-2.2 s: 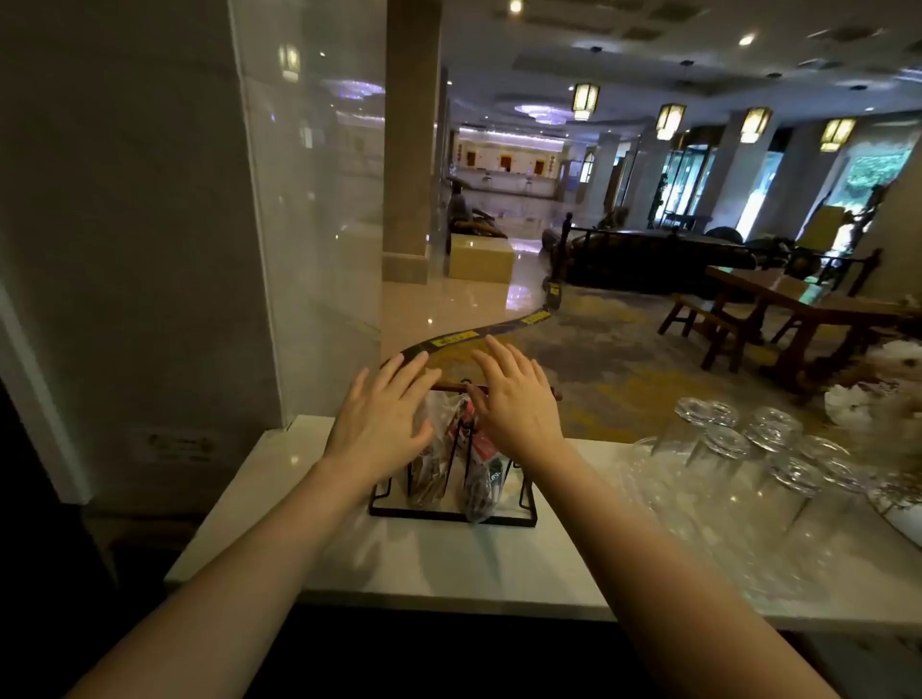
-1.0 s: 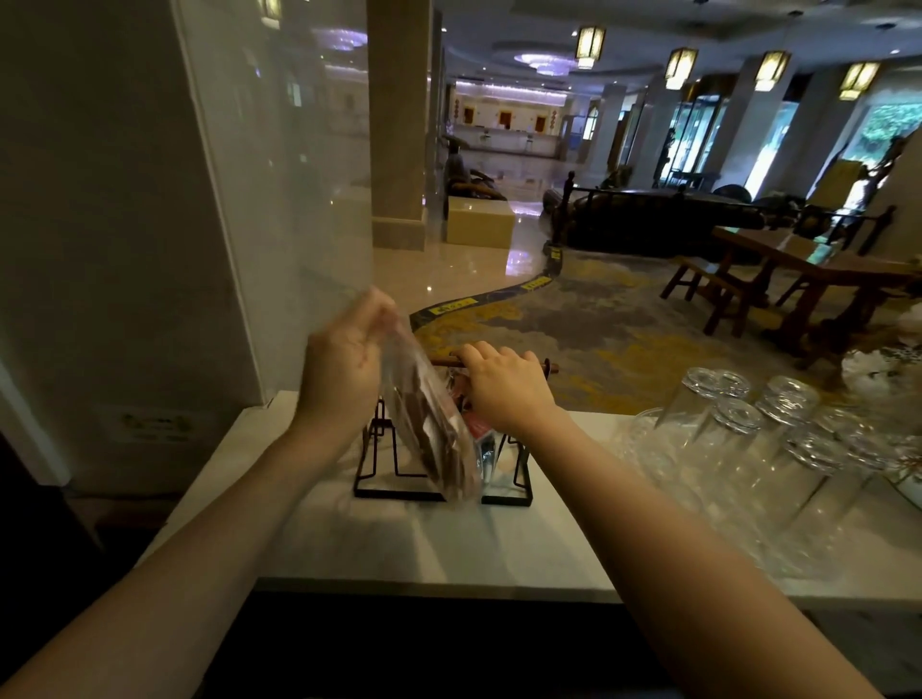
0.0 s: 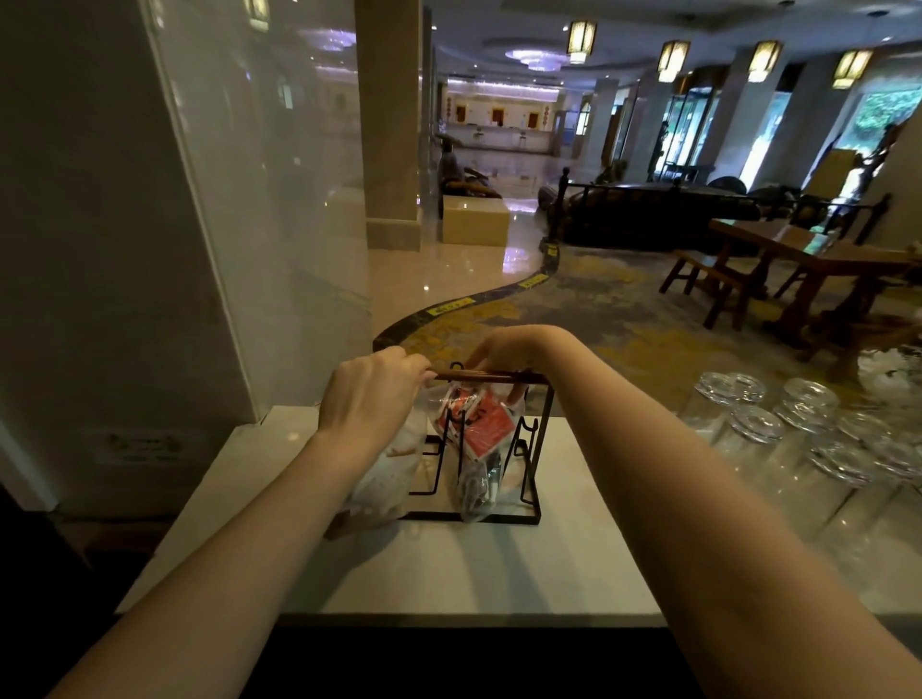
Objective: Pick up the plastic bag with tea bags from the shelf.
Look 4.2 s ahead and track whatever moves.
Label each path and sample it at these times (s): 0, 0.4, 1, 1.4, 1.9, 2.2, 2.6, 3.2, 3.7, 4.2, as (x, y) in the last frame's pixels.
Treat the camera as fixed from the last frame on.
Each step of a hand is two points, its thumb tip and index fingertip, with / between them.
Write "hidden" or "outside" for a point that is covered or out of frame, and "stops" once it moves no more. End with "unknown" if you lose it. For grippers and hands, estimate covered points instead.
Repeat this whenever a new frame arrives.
clear plastic bag for white and brown tea bags: (386, 476) (399, 465) (397, 466) (382, 480) (296, 634) (311, 587) (379, 544) (375, 506) (366, 563) outside
clear plastic bag for red tea bags: (478, 418) (473, 402) (519, 252) (469, 407) (386, 554) (388, 527) (435, 496) (433, 474) (421, 526) outside
clear plastic bag for grey-green tea bags: (478, 484) (478, 484) (478, 484) (478, 484) (478, 484) (476, 458) (483, 431) (488, 494) (566, 675) outside
left hand: (433, 370)/(425, 366) (442, 368)/(430, 367) (442, 367)/(432, 366) (388, 345)/(435, 356) (402, 430)/(394, 431) (412, 410)/(418, 339) (427, 382)/(432, 351) (457, 364)/(443, 361) (458, 400)/(453, 353) outside
right hand: (465, 384)/(465, 384) (460, 353)/(478, 355) (572, 211)/(575, 233) (491, 321)/(512, 343) (461, 438)/(440, 465) (461, 485)/(478, 449) (469, 487)/(476, 449) (476, 545)/(478, 535) (598, 607)/(594, 621) outside

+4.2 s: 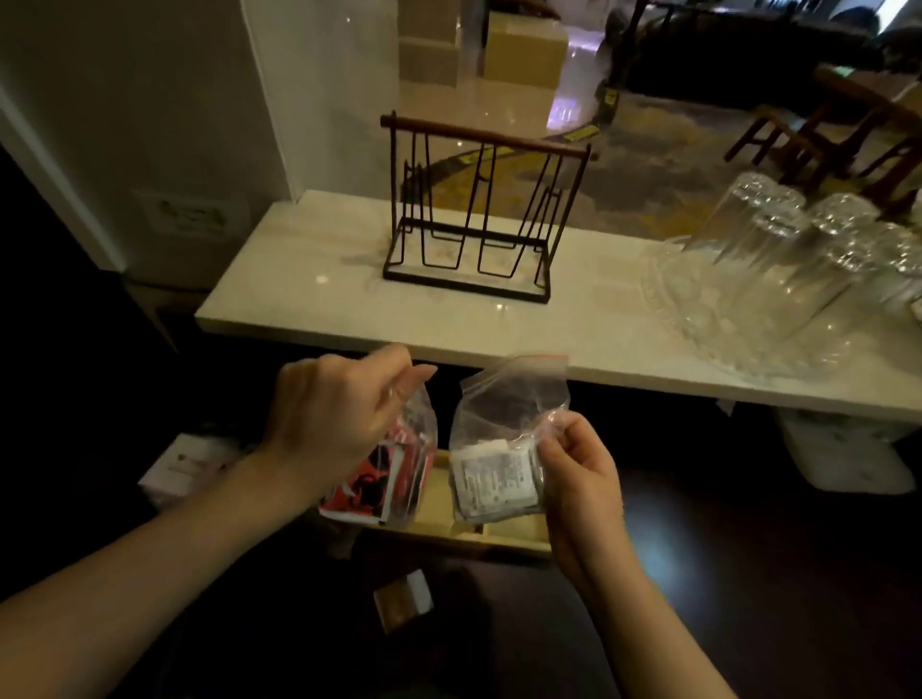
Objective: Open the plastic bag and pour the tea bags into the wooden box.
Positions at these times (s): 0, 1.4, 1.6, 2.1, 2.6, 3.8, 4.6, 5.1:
clear plastic bag for white and brown tea bags: (339, 536) (370, 571) stops
clear plastic bag for red tea bags: (386, 473) (464, 617) (468, 646) stops
clear plastic bag for grey-green tea bags: (504, 447) (534, 554) (517, 528) (495, 535) (521, 575) (499, 561) (495, 539) (453, 513)
left hand: (427, 366)/(387, 394) (493, 533)/(504, 558) (530, 522)/(507, 519) (500, 527)/(505, 539) (508, 531)/(515, 542) (489, 503)/(495, 529) (466, 479)/(457, 511) (411, 478)/(451, 506)
right hand: (533, 434)/(534, 436) (563, 581)/(553, 570) (536, 568)/(526, 556) (525, 574)/(508, 539) (503, 549)/(508, 527) (497, 525)/(487, 508) (523, 503)/(521, 476) (472, 437)/(481, 436)

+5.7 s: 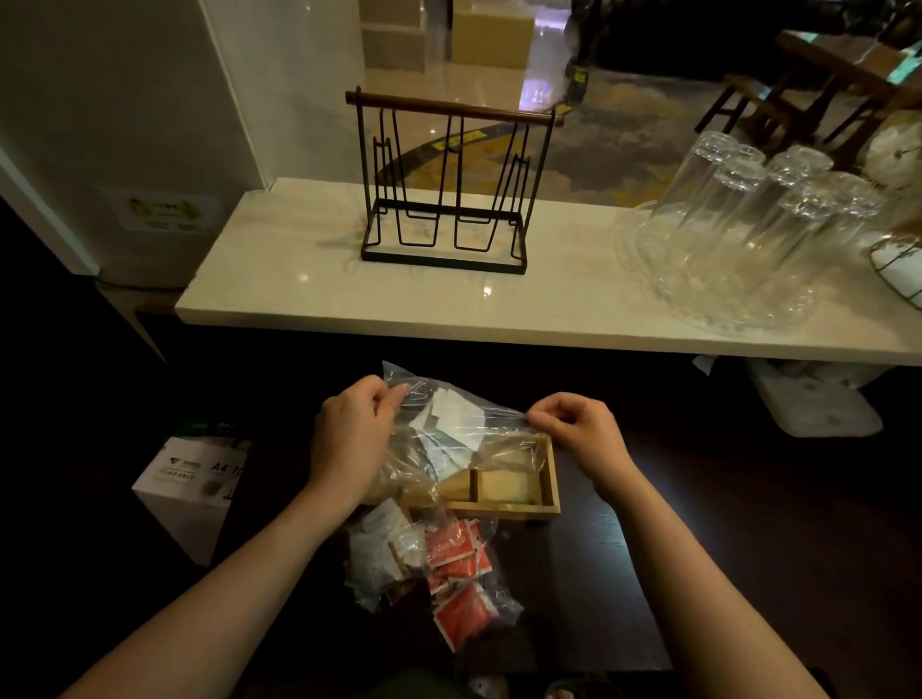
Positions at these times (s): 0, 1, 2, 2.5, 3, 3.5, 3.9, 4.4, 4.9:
clear plastic bag for white and brown tea bags: (383, 551) (383, 551) (388, 560) (380, 564) (387, 566) (384, 559) (387, 569) (383, 554) (387, 529)
clear plastic bag for grey-green tea bags: (449, 428) (527, 406) (590, 450) (574, 476) stops
left hand: (401, 381)/(386, 414) (504, 347)/(481, 365) (411, 514)/(413, 512) (382, 516)/(389, 489) (403, 514)/(403, 526) (375, 517)/(384, 534) (383, 508)/(393, 519) (353, 523)/(343, 544) (363, 529)/(347, 551)
right hand: (528, 416)/(528, 418) (560, 434)/(555, 429) (558, 472)/(556, 471) (392, 523)/(391, 519) (378, 537)/(389, 534) (384, 518)/(376, 525) (383, 521)/(374, 517) (434, 500)/(420, 487) (355, 557)/(349, 505)

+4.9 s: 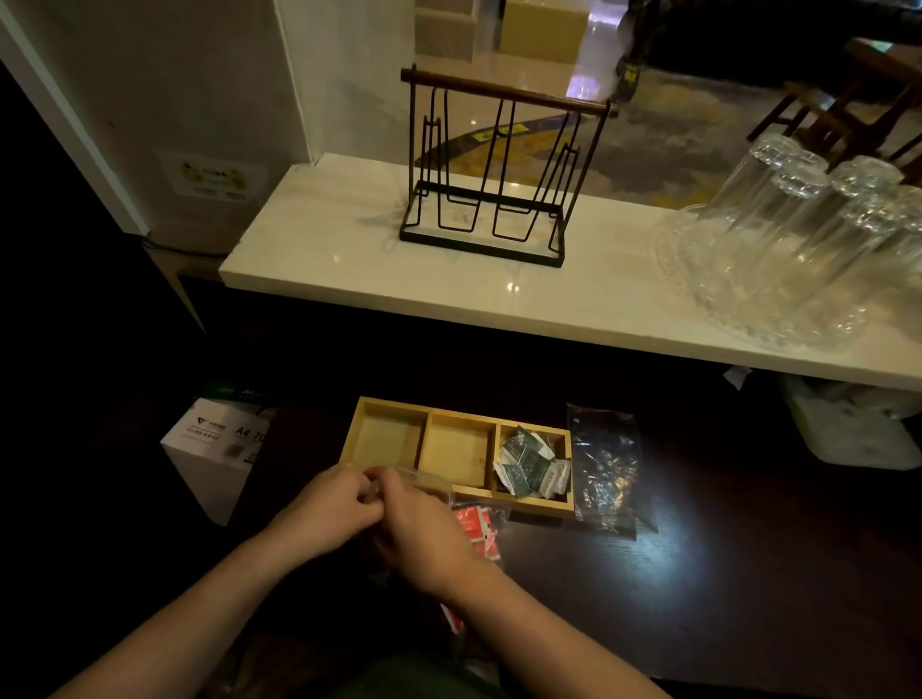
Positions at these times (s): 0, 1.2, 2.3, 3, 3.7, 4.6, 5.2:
clear plastic bag for white and brown tea bags: (403, 504) (381, 410) (440, 363) (618, 423) (626, 445) stops
white tea bag: hidden hidden (384, 441) (397, 448) hidden (404, 451) (445, 411)
left hand: (380, 501)/(364, 520) (341, 368)/(317, 403) (421, 318)/(399, 341) (417, 454)/(414, 435) (402, 447)/(411, 406) (400, 458)/(393, 423) (441, 405)/(433, 401)
right hand: (371, 527)/(369, 477) (461, 410)/(455, 408) (502, 392)/(494, 390) (687, 454)/(685, 445) (577, 435)/(580, 427) (502, 459)/(497, 441) (503, 516)/(512, 513)

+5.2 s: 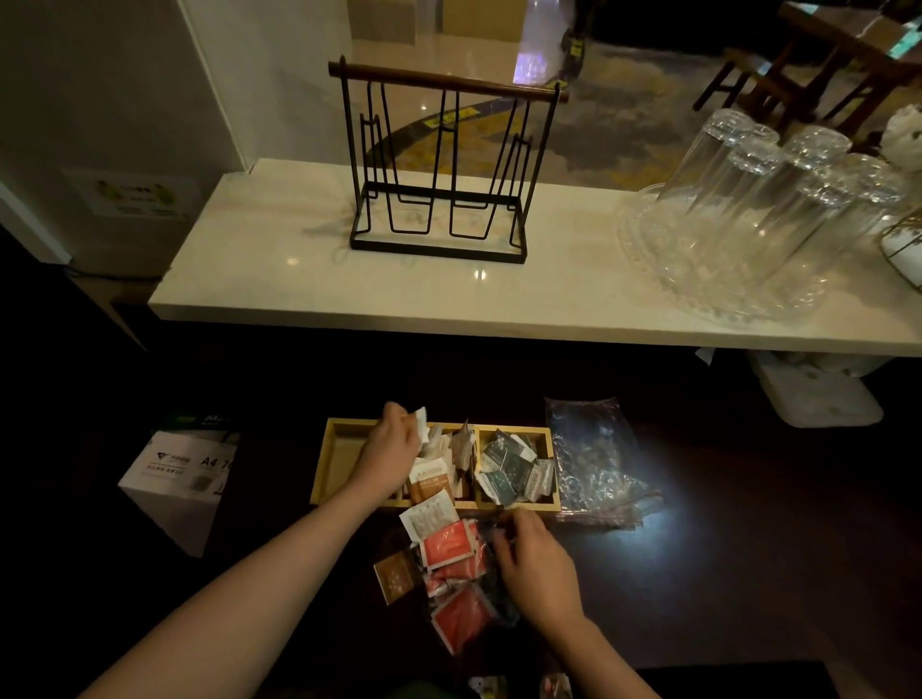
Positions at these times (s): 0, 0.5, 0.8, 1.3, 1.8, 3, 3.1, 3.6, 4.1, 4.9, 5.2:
clear plastic bag for red tea bags: (460, 582) (470, 585) (514, 561) (516, 534) (469, 429) (430, 448) (438, 452) (452, 443) (416, 483) (297, 419) (276, 428)
white tea bag: (419, 425) (436, 450) (439, 462) (439, 465) hidden hidden hidden hidden hidden hidden hidden
left hand: (414, 420)/(406, 416) (435, 452)/(419, 409) (429, 449)/(433, 432) (429, 441)/(441, 433) (435, 401)/(435, 418) (421, 390)/(439, 414) (418, 388)/(443, 418) (401, 399)/(400, 434) (403, 398)/(411, 428) (210, 388)/(219, 416) (173, 386)/(179, 418)
right hand: (489, 529)/(499, 524) (491, 580)/(495, 568) (535, 553)/(519, 539) (561, 510)/(564, 514) (496, 422)/(503, 409) (420, 396)/(417, 383) (422, 396)/(417, 390) (527, 388)/(516, 374) (415, 417)/(422, 405) (386, 395)/(380, 393) (362, 419)/(356, 415)

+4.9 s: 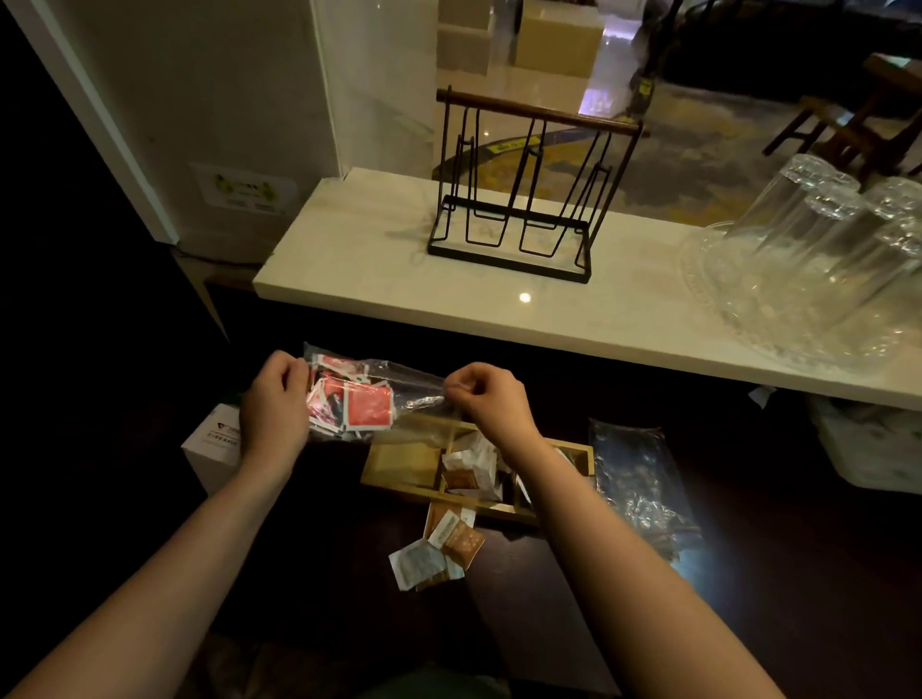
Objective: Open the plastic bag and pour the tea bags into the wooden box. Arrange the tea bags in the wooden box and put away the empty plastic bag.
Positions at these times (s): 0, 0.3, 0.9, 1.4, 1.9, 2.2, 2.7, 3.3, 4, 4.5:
clear plastic bag for red tea bags: (367, 399) (348, 405) (376, 409) (385, 391) (425, 383) (578, 422) (639, 485) stops
left hand: (301, 360)/(304, 385) (273, 353)/(274, 381) (336, 330)/(322, 358) (356, 324)/(340, 346) (375, 333)/(362, 351) (441, 428)/(454, 396) (434, 479)/(469, 436) (429, 470)/(431, 423) (419, 628)/(418, 553) (426, 550)/(440, 532)
right hand: (449, 388)/(445, 385) (422, 409)/(417, 404) (438, 416)/(431, 406) (444, 416)/(438, 406) (512, 401)/(513, 401) (652, 434)/(648, 427) (680, 512)/(694, 500) (449, 539)/(462, 514) (431, 544)/(444, 519) (439, 565)/(448, 531)

